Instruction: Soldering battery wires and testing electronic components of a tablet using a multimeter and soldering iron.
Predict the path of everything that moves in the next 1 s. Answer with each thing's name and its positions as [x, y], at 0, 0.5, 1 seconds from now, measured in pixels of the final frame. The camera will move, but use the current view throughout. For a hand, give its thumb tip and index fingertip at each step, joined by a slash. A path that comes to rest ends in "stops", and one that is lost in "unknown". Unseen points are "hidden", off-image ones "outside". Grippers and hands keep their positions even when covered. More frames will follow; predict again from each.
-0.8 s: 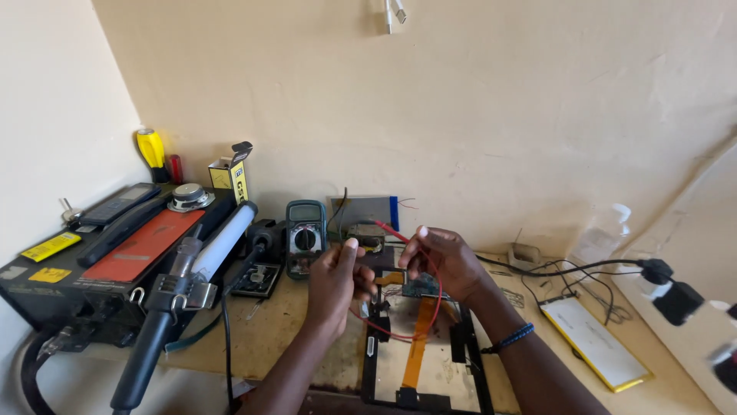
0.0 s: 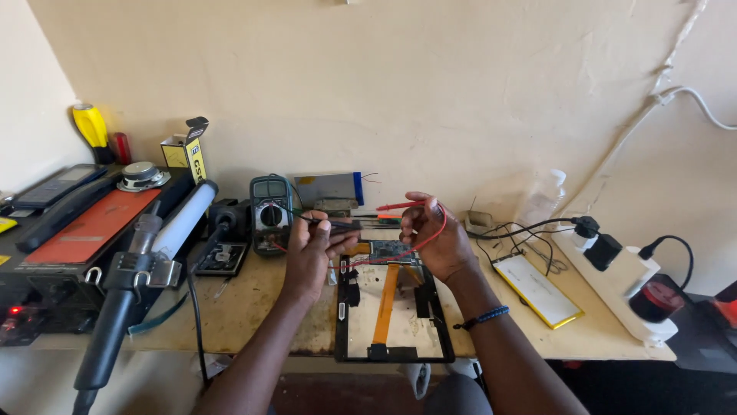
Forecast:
red multimeter probe: [405, 205] [413, 223] [387, 223]
black multimeter probe: [329, 225] [335, 231] [369, 218]
left hand: [323, 224]/[323, 217] [340, 230]/[327, 217] [372, 226]/[370, 211]
right hand: [429, 198]/[410, 197] [401, 225]/[406, 220] [392, 233]/[377, 208]

